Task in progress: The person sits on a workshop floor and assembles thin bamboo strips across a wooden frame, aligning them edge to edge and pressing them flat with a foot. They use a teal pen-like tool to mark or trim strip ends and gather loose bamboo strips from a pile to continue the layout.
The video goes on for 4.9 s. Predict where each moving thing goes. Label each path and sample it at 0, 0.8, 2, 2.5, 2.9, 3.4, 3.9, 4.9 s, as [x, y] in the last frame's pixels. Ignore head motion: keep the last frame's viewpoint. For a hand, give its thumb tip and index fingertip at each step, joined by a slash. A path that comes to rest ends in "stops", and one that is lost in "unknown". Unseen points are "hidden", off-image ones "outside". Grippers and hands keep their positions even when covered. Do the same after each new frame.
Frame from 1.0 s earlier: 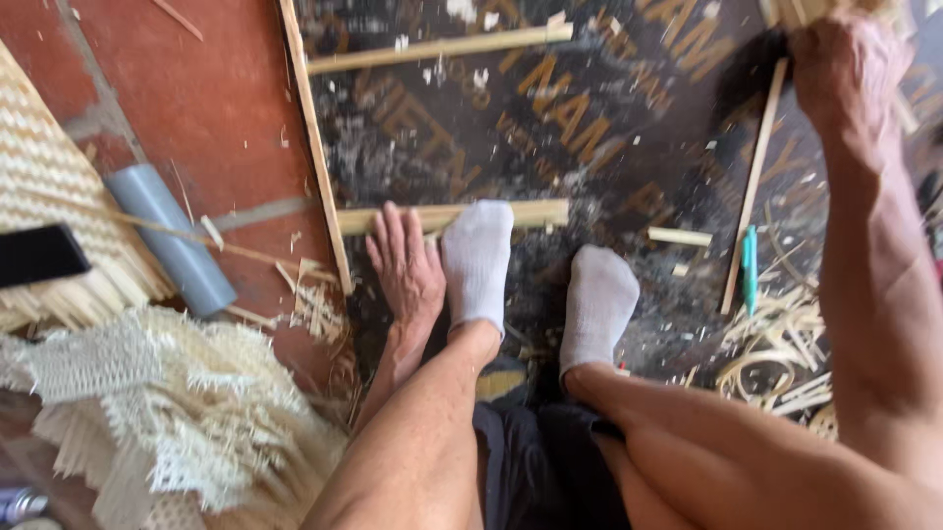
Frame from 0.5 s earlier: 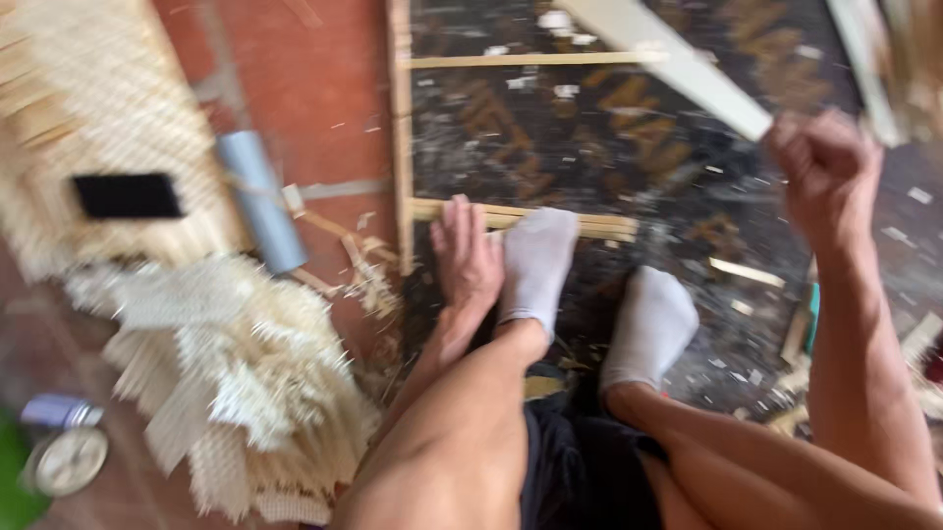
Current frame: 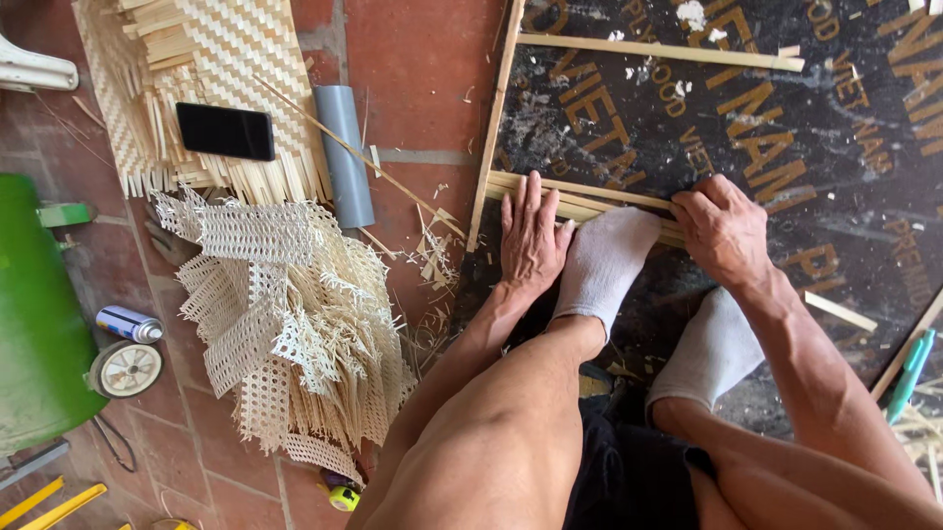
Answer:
thin bamboo strip: [592, 191] [601, 203] [646, 185] [606, 192] [606, 196] [608, 188] [598, 198] [598, 198]
right hand: [676, 207]/[677, 200] [666, 218]/[668, 213] [734, 205]/[736, 199] [678, 209]/[676, 201] [694, 214]/[696, 207] [681, 275]/[706, 225] [781, 247]/[788, 211] [915, 138]/[936, 143]

